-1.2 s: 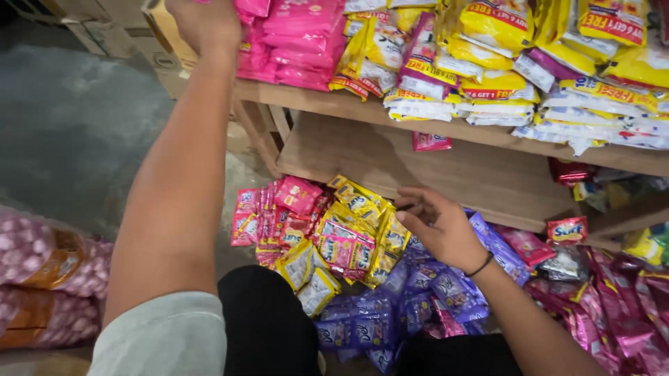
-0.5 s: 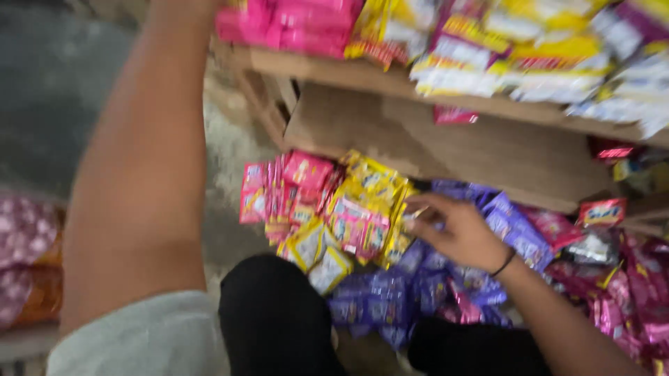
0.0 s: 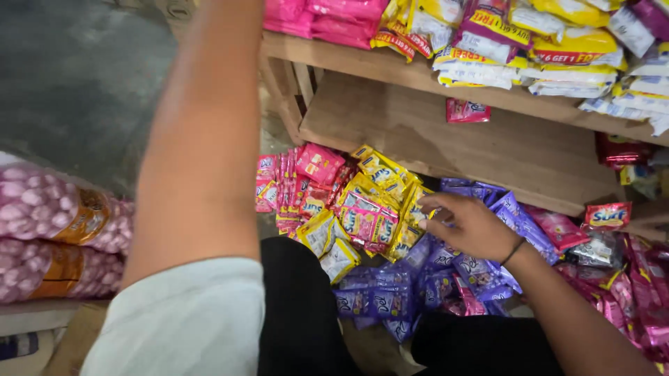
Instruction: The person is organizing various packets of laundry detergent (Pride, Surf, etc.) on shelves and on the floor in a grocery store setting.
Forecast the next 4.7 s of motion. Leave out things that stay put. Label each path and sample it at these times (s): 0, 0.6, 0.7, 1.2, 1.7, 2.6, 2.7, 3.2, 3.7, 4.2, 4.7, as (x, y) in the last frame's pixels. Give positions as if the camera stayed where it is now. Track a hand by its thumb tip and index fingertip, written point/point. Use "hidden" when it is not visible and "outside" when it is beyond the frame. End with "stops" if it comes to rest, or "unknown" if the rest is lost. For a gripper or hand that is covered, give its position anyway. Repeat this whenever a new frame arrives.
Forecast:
pink Pride detergent packet bundle: (319, 163) (319, 163) (319, 163) (319, 163) (317, 141) (463, 171) (461, 167) (470, 169) (451, 188) (444, 162) (451, 161)
right hand: (426, 225)/(422, 203) (426, 234)/(424, 206) (427, 232)/(424, 206) (447, 242)/(443, 217) (447, 250)/(444, 229) (431, 178)/(442, 153) (432, 185)/(447, 156) (458, 182)/(451, 166) (444, 200)/(449, 169) (437, 208)/(438, 158) (437, 206)/(445, 158)

